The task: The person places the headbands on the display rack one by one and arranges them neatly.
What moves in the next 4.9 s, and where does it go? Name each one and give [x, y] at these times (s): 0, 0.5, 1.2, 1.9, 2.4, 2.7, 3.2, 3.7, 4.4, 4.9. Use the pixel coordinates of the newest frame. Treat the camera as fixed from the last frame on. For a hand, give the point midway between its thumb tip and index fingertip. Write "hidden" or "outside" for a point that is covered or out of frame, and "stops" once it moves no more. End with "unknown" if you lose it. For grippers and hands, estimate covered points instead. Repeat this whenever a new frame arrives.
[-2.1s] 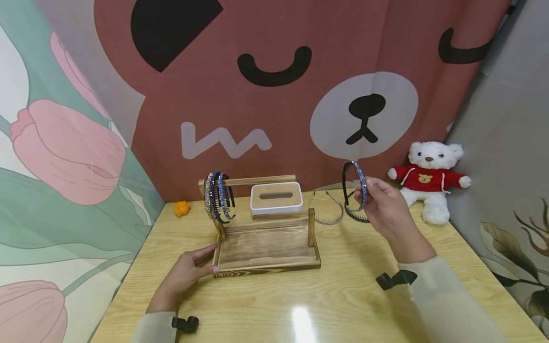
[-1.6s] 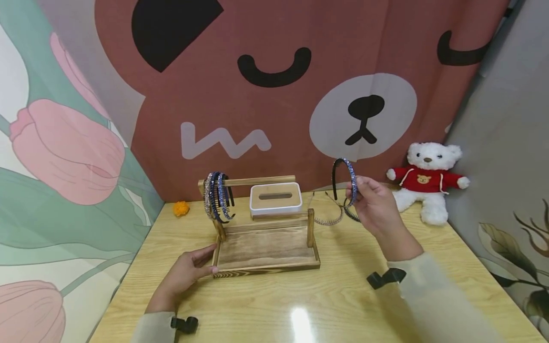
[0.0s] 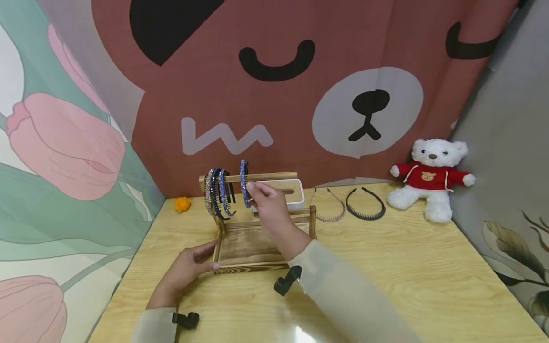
blue rhinestone headband: [244, 183] [232, 191] [228, 191] stops
black toothed headband: [366, 210] [366, 210] [366, 210] [366, 210] [366, 210] [366, 210] [362, 209] [362, 215] [356, 247] [352, 251]
right hand: [248, 185] [236, 189] [231, 190] [245, 193] [336, 205] [374, 214] [377, 217] [379, 223] [368, 262] [362, 264]

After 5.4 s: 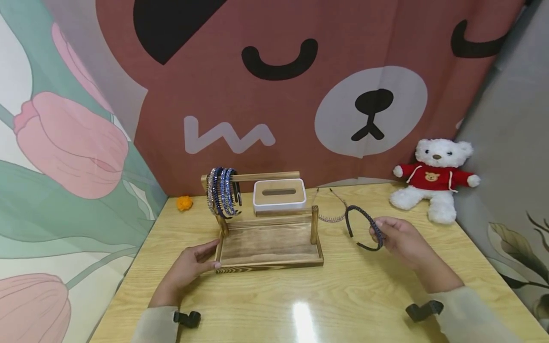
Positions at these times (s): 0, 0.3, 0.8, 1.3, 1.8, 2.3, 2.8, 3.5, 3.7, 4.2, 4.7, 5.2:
black toothed headband: [367, 223] [366, 214] [363, 194] [362, 186] [332, 179] [293, 178] [253, 184] [237, 190] stops
right hand: [376, 226] [374, 212] [370, 191] [367, 179] [338, 172] [297, 172] [255, 179] [240, 185] [239, 185] [237, 186] [269, 191] [328, 211]

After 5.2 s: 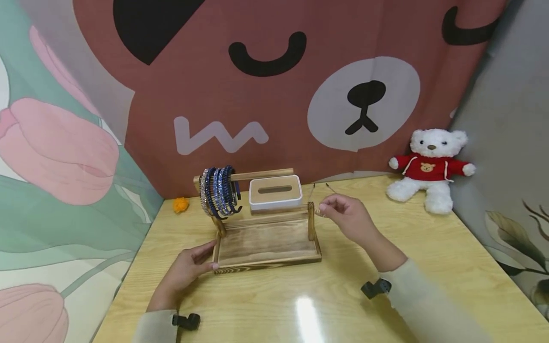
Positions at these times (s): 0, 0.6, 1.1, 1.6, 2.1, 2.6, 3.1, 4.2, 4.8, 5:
thin pink beaded headband: [319, 204] [319, 204] [325, 208] [327, 213] [332, 215] [352, 183] [353, 183] [317, 167] [282, 174] [267, 178]
right hand: [323, 207] [341, 210] [339, 214] [342, 218] [347, 218] [363, 183] [364, 179] [328, 159] [289, 170] [275, 173]

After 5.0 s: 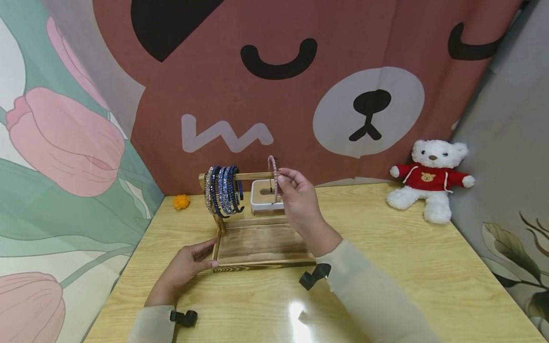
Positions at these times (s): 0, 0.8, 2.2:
thin pink beaded headband: [274, 178] [240, 188] [237, 188]
right hand: [280, 174] [244, 183] [248, 186]

